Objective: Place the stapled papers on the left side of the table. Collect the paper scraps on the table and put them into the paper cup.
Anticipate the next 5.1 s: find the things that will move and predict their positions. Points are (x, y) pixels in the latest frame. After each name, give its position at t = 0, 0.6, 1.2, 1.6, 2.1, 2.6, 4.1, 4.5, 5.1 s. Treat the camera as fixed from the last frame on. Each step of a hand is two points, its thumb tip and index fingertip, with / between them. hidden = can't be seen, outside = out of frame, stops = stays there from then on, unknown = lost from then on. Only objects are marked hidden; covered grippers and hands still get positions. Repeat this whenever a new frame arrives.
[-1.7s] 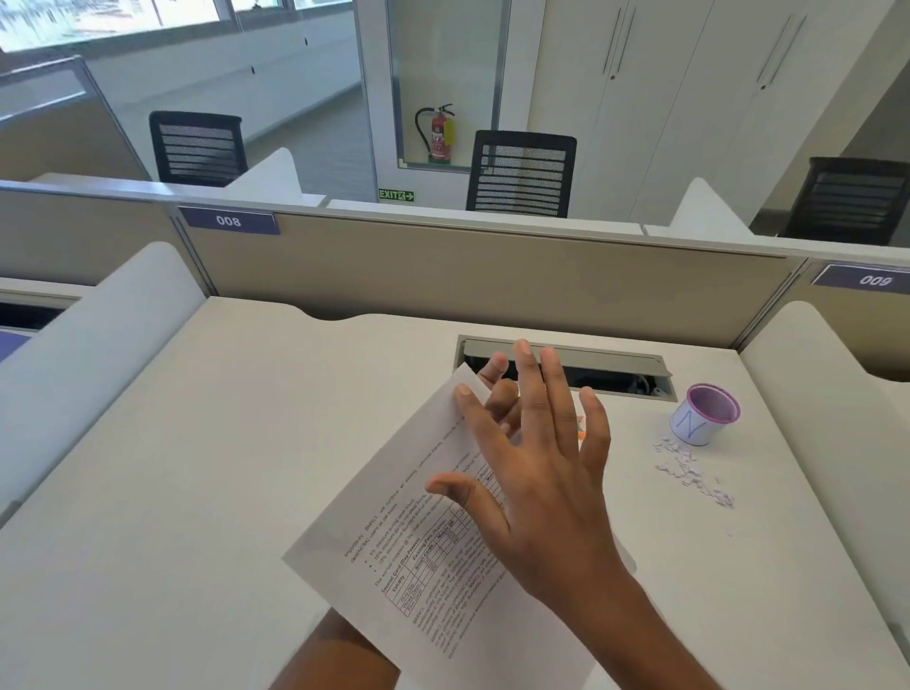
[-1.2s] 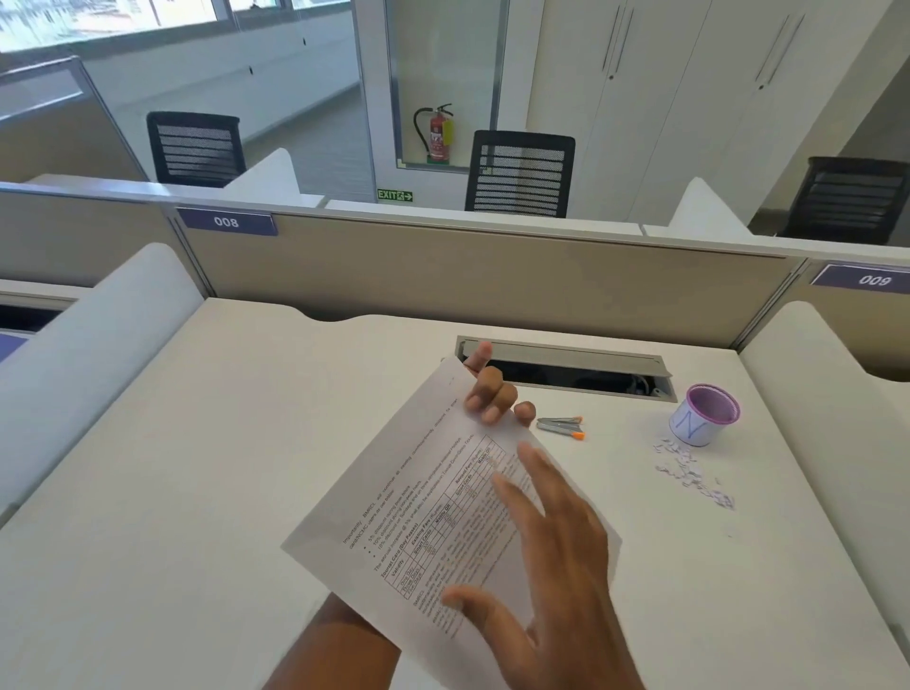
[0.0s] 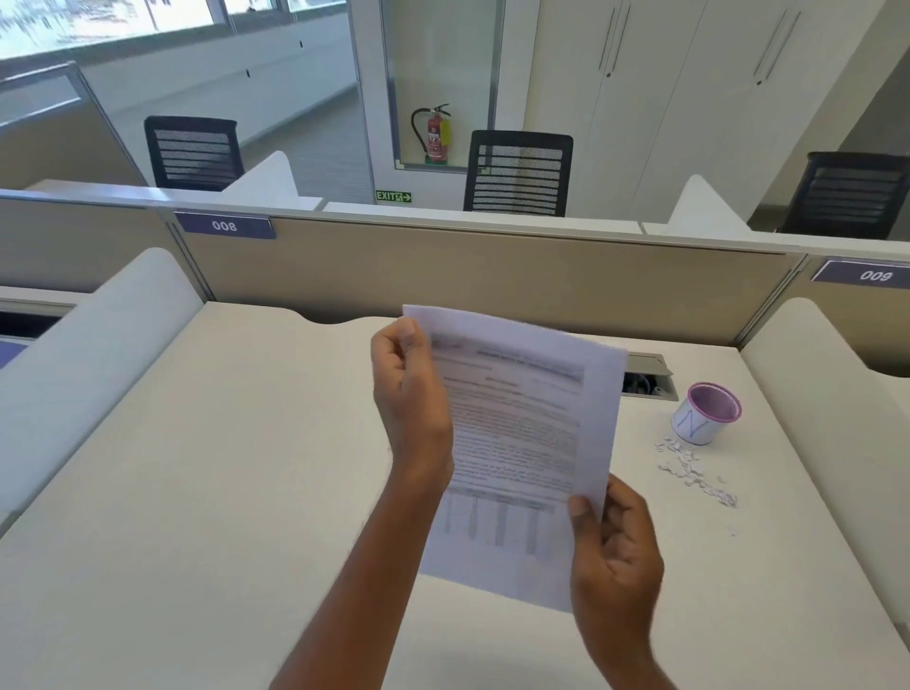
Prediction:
stapled printed papers: (509, 455) (492, 388) (421, 378) (401, 375) (402, 382) stops
left hand: (404, 322)/(426, 335) (423, 412)/(425, 392) (367, 390)/(354, 358) (355, 382)/(346, 355) (359, 383)/(352, 360) (372, 384)/(347, 361) (672, 407)/(640, 358) (696, 448)/(677, 404) (661, 475)/(680, 438)
right hand: (577, 503)/(585, 481) (557, 436)/(576, 403) (476, 411)/(479, 389) (449, 406)/(450, 387) (436, 413)/(442, 413) (437, 416)/(443, 415) (720, 402)/(752, 393) (726, 455)/(760, 439) (678, 473)/(712, 464)

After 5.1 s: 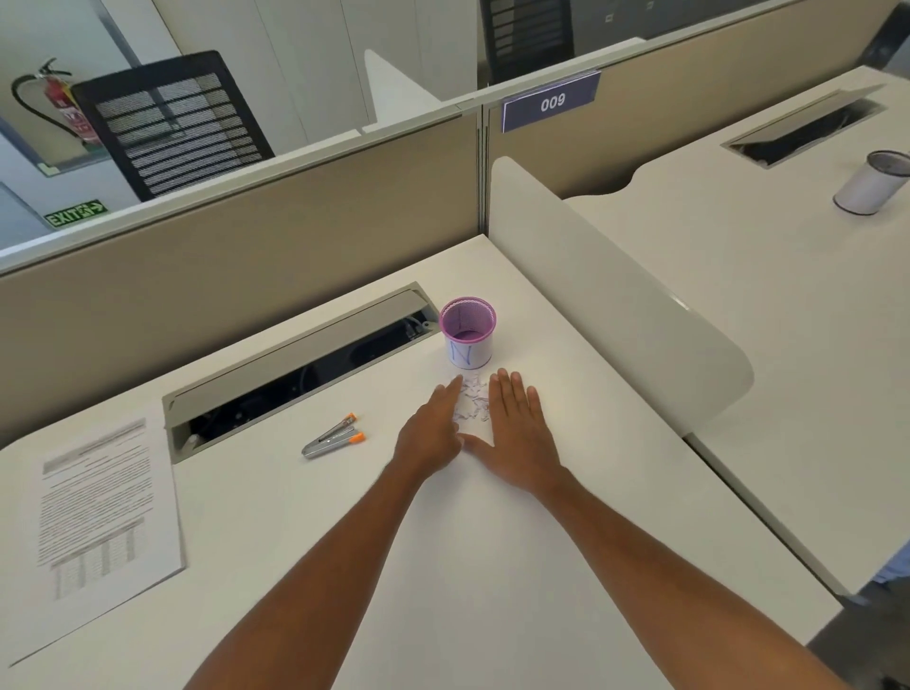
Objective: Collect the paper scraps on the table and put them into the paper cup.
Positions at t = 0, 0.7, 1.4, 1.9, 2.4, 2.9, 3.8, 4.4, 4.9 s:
small white paper scraps: (473, 398) (473, 405) (477, 406) (470, 406) (461, 323) (464, 324) (469, 336) (479, 414) (474, 417)
left hand: (456, 428)/(457, 374) (456, 433)/(443, 390) (459, 418)/(473, 400) (469, 414)/(472, 396) (434, 305)/(464, 317) (395, 256)/(445, 294) (443, 400)/(441, 363) (464, 434)/(467, 392) (456, 433)/(453, 401)
right hand: (459, 429)/(498, 381) (497, 434)/(520, 385) (468, 417)/(479, 396) (476, 416)/(476, 399) (464, 322)/(467, 320) (476, 254)/(469, 297) (499, 387)/(487, 379) (506, 415)/(475, 394) (487, 437)/(486, 410)

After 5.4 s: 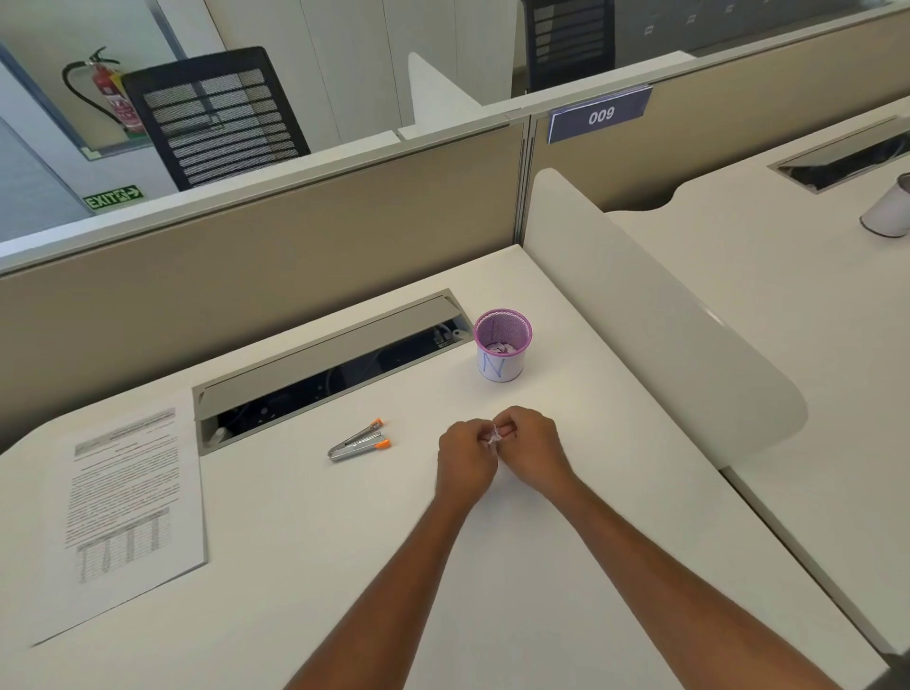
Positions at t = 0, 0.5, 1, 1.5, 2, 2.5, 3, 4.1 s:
small white paper scraps: (493, 437) (498, 410) (503, 329) (502, 347) stops
left hand: (478, 448)/(497, 441) (475, 432)/(494, 406) (479, 350)/(510, 327) (483, 344)/(507, 324) (478, 432)/(476, 414) (489, 443)/(487, 421) (481, 448)/(494, 433) (456, 448)/(471, 426)
right hand: (499, 443)/(497, 434) (515, 422)/(502, 406) (519, 349)/(507, 327) (524, 340)/(517, 317) (526, 424)/(508, 410) (521, 441)/(498, 425) (518, 443)/(507, 444) (503, 445)/(482, 445)

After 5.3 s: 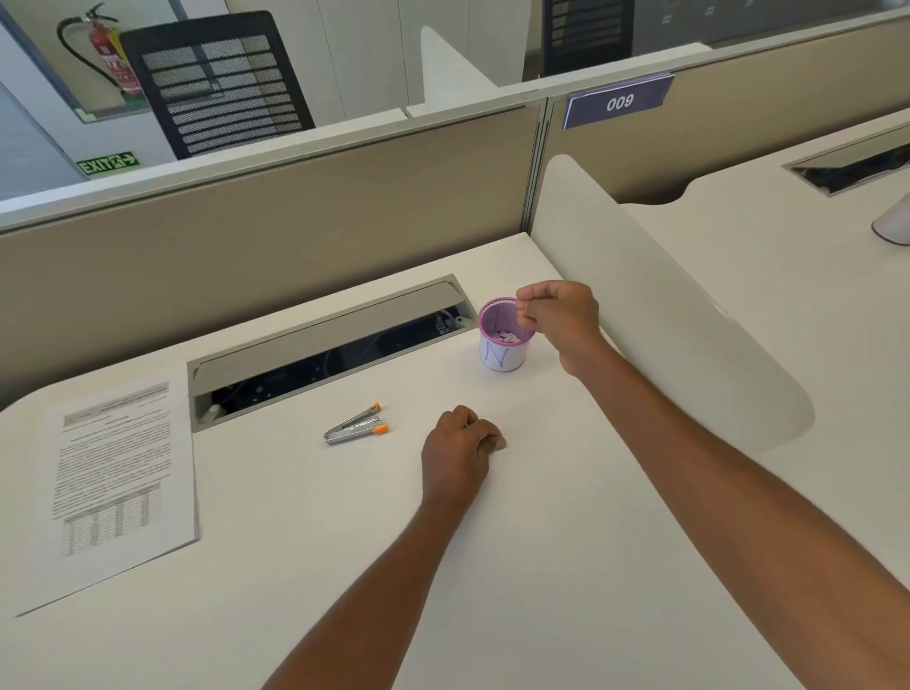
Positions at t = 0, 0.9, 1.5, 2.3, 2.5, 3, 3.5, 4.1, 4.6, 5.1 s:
left hand: (495, 439)/(495, 437) (472, 368)/(472, 375) (503, 312)/(495, 331) (461, 404)/(467, 407) (468, 429)/(475, 428) (491, 438)/(494, 427) (467, 412)/(471, 411) (459, 414)/(468, 416) (471, 404)/(480, 407) (441, 385)/(457, 384)
right hand: (532, 315)/(522, 301) (509, 441)/(500, 442) (522, 438)/(512, 437) (517, 443)/(507, 431) (513, 430)/(510, 428) (540, 393)/(542, 402) (529, 315)/(527, 324) (528, 348)/(517, 347) (480, 404)/(482, 406) (504, 344)/(500, 351)

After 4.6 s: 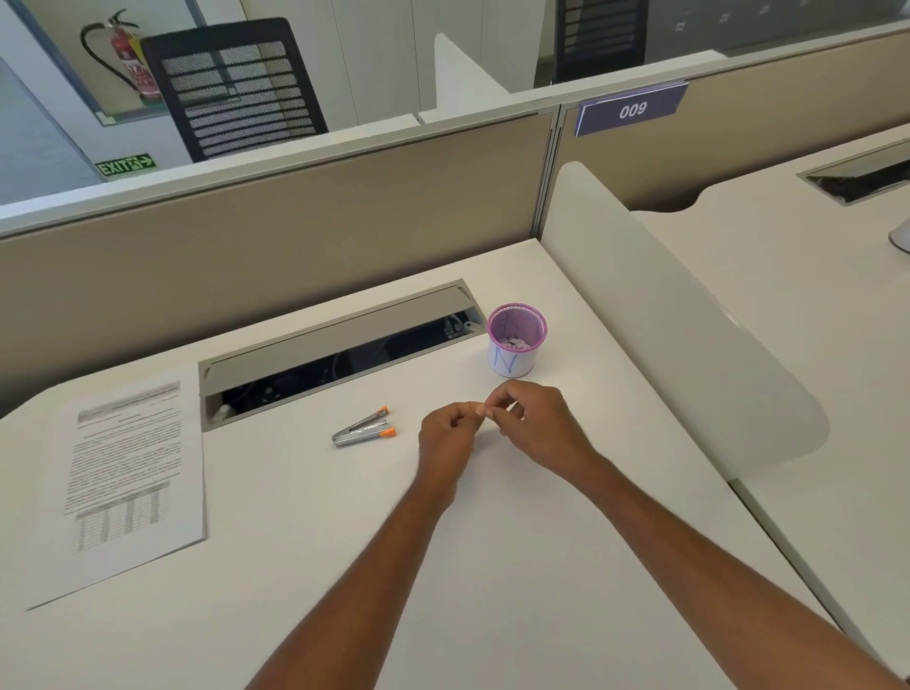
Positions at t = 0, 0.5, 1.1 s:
left hand: (479, 409)/(488, 412) (449, 390)/(465, 389) (406, 399)/(430, 401)
right hand: (488, 409)/(491, 412) (513, 350)/(509, 358) (538, 322)/(532, 334)

